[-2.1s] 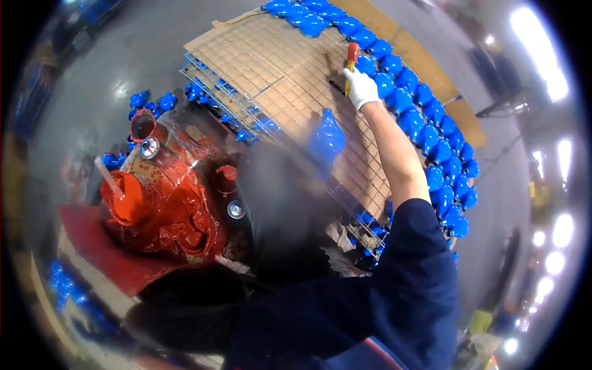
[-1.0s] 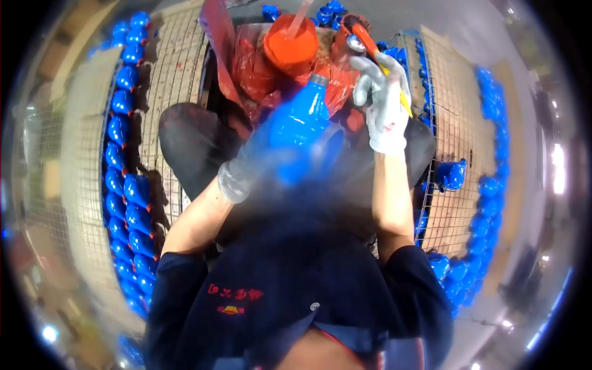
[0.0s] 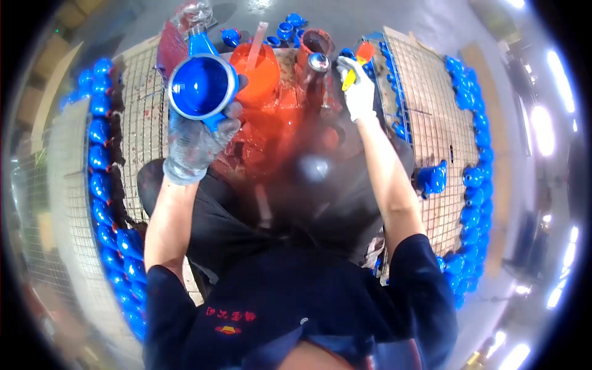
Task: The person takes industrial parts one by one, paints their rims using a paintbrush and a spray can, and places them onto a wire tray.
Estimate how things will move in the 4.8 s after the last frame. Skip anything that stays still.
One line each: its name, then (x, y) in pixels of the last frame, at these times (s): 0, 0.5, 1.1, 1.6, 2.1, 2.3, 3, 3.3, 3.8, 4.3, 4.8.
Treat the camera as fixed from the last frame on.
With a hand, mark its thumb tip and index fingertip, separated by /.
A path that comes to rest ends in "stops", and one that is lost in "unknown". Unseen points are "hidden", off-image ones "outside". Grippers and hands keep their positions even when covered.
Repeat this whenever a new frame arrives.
yellow-handled paintbrush: (357, 67) (343, 52) (309, 103) (297, 89) (296, 83) (292, 78) (354, 53) (338, 49) (351, 89) (354, 155) (365, 170)
aerosol spray can: (316, 72) (326, 54) (268, 130) (253, 109) (253, 101) (250, 101) (329, 60) (319, 63) (319, 70) stops
blue metal valve housing: (204, 83) (194, 95) (198, 107) (195, 106) (197, 105) (194, 105) (193, 104) (199, 103) (214, 133) (261, 193) (289, 215)
left hand: (176, 83)/(224, 65) (172, 101)/(213, 78) (167, 97)/(218, 78) (174, 110)/(212, 80) (176, 106)/(213, 78) (170, 113)/(210, 80) (171, 99)/(212, 78) (161, 90)/(213, 70) (167, 105)/(233, 88) (228, 186)/(300, 161) (238, 198)/(311, 184)
right hand: (341, 71)/(341, 61) (307, 59)/(333, 42) (243, 157)/(256, 109) (235, 133)/(254, 78) (232, 128)/(252, 68) (231, 130)/(246, 67) (312, 60)/(336, 41) (309, 65)/(322, 51) (330, 109)/(337, 89) (343, 164)/(351, 153) (349, 178)/(361, 173)

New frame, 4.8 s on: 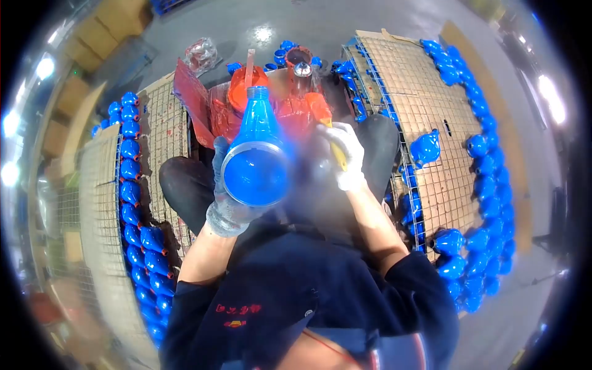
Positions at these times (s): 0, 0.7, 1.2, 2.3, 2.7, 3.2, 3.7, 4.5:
yellow-handled paintbrush: (328, 129) (328, 108) (293, 99) (280, 126) (306, 95) (306, 104) (265, 94) (282, 99)
blue metal valve housing: (257, 157) (219, 171) (259, 180) (223, 160) (202, 147) (213, 153) (177, 100) (177, 109)
left hand: (217, 141)/(273, 134) (208, 164)/(245, 155) (268, 199)/(251, 155) (224, 150)/(254, 141) (205, 165)/(234, 135) (199, 151)/(229, 136) (149, 108)/(169, 86) (151, 115)/(184, 88)
right hand: (320, 141)/(322, 130) (327, 117)/(328, 105) (285, 89)/(291, 96) (283, 135)/(282, 125) (306, 102)/(305, 93) (307, 111)/(306, 102) (270, 100)/(262, 95) (282, 101)/(283, 95)

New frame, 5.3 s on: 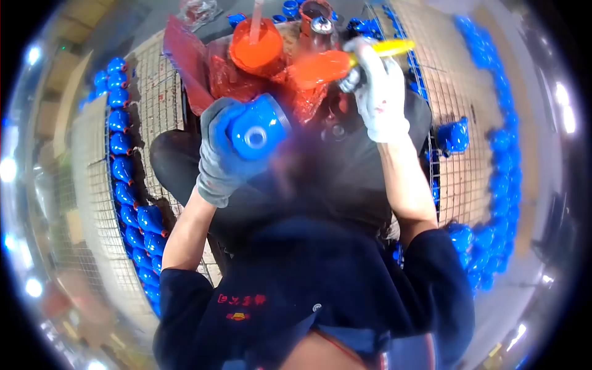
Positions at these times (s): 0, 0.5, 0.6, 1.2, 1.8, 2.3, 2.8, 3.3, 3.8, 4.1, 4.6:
yellow-handled paintbrush: (352, 58) (324, 91) (324, 92) (300, 132) (313, 96) (282, 61) (297, 72) (304, 63) (341, 70) (341, 70) (359, 63)
blue metal valve housing: (256, 129) (291, 167) (288, 163) (231, 119) (205, 117) (269, 146) (251, 144) (209, 106) (216, 91) (218, 92) (240, 100)
left hand: (276, 146)/(240, 107) (287, 179)/(292, 161) (291, 180)/(287, 151) (232, 126)/(216, 100) (172, 107)/(220, 91) (278, 164)/(262, 114) (233, 133)/(252, 117) (199, 103)/(240, 77) (168, 96)/(216, 67) (169, 94)/(206, 66) (258, 114)/(223, 79)
right hand: (361, 45)/(345, 47) (312, 74)/(327, 92) (307, 75)/(320, 91) (288, 144)/(286, 126) (316, 121)/(312, 105) (265, 47)/(284, 57) (283, 77)/(282, 73) (300, 68)/(298, 58) (344, 76)/(342, 66) (342, 76)/(341, 66) (361, 68)/(359, 59)

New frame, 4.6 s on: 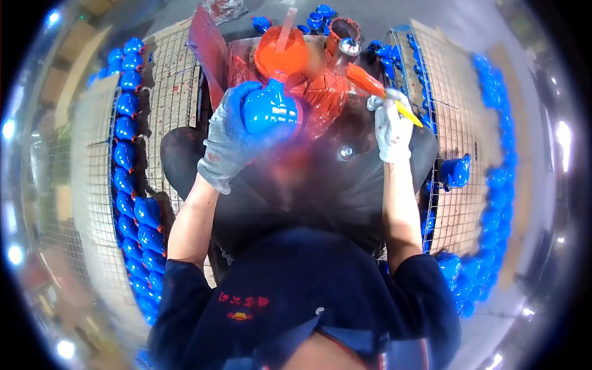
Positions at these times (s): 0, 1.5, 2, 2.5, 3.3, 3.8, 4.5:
yellow-handled paintbrush: (386, 95) (357, 101) (357, 98) (348, 92) (368, 93) (344, 185) (317, 172)
blue metal valve housing: (272, 113) (251, 103) (218, 92) (207, 92) (198, 86) (194, 117) (210, 120)
left hand: (288, 130)/(258, 88) (229, 92)/(246, 79) (170, 99)/(218, 68) (164, 104)/(197, 74) (180, 122)/(199, 77) (243, 134)/(197, 97) (257, 122)/(236, 101)
right hand: (387, 100)/(387, 91) (351, 101)/(351, 92) (358, 94)/(354, 91) (360, 89)/(352, 87) (378, 93)/(372, 87) (324, 206)/(324, 216) (313, 195)/(294, 196)

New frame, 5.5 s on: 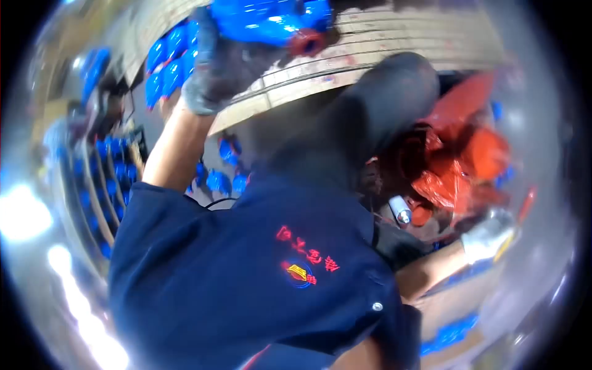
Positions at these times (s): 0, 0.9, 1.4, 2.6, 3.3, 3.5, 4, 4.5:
yellow-handled paintbrush: (514, 227) hidden hidden (403, 330) (463, 361) (479, 348) (427, 326) (413, 350)
blue metal valve housing: (273, 20) (216, 200) (230, 214) hidden hidden hidden hidden hidden
blue metal valve housing: hidden hidden hidden (402, 331) (465, 305) (472, 296) (399, 334) (405, 323)
left hand: (194, 16)/outside (215, 191)/(218, 189) (232, 197)/(233, 195) (364, 95)/(380, 91) (422, 271)/(426, 272) (430, 248)/(433, 250) (432, 213)/(434, 213) (427, 226)/(428, 223)

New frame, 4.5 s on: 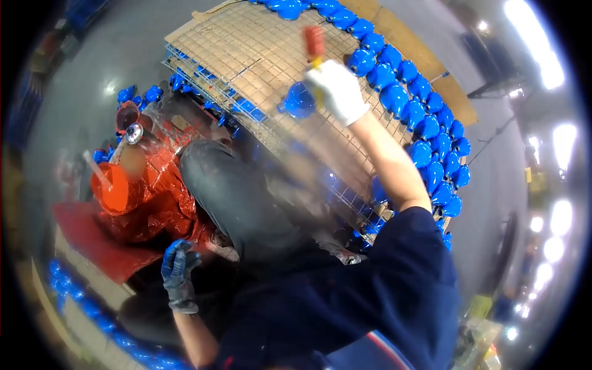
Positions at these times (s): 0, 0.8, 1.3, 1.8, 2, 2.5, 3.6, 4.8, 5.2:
yellow-handled paintbrush: (316, 63) (346, 8) (140, 266) (156, 189) (141, 198) (132, 191) (139, 130) (98, 266) (101, 269)
aerosol spray can: (139, 136) (139, 136) (139, 136) (139, 136) (139, 136) (139, 136) (139, 136) (118, 273) (122, 277)
blue metal valve housing: (362, 63) (295, 26) (115, 294) (132, 299) (145, 295) (155, 299) (77, 275) (84, 268) (85, 270)
left hand: (180, 253)/(180, 242) (160, 232)/(160, 218) (126, 300)/(113, 266) (140, 314)/(122, 279) (164, 300)/(128, 280) (175, 323)/(144, 275) (76, 297)/(78, 255) (98, 283)/(84, 245) (97, 287)/(86, 246)
right hand: (313, 88)/(309, 85) (314, 19)/(330, 16) (151, 294)/(148, 286) (153, 185)/(145, 174) (144, 205)/(136, 192) (127, 187)/(129, 182) (139, 146)/(131, 140) (123, 298)/(88, 277) (125, 301)/(92, 280)

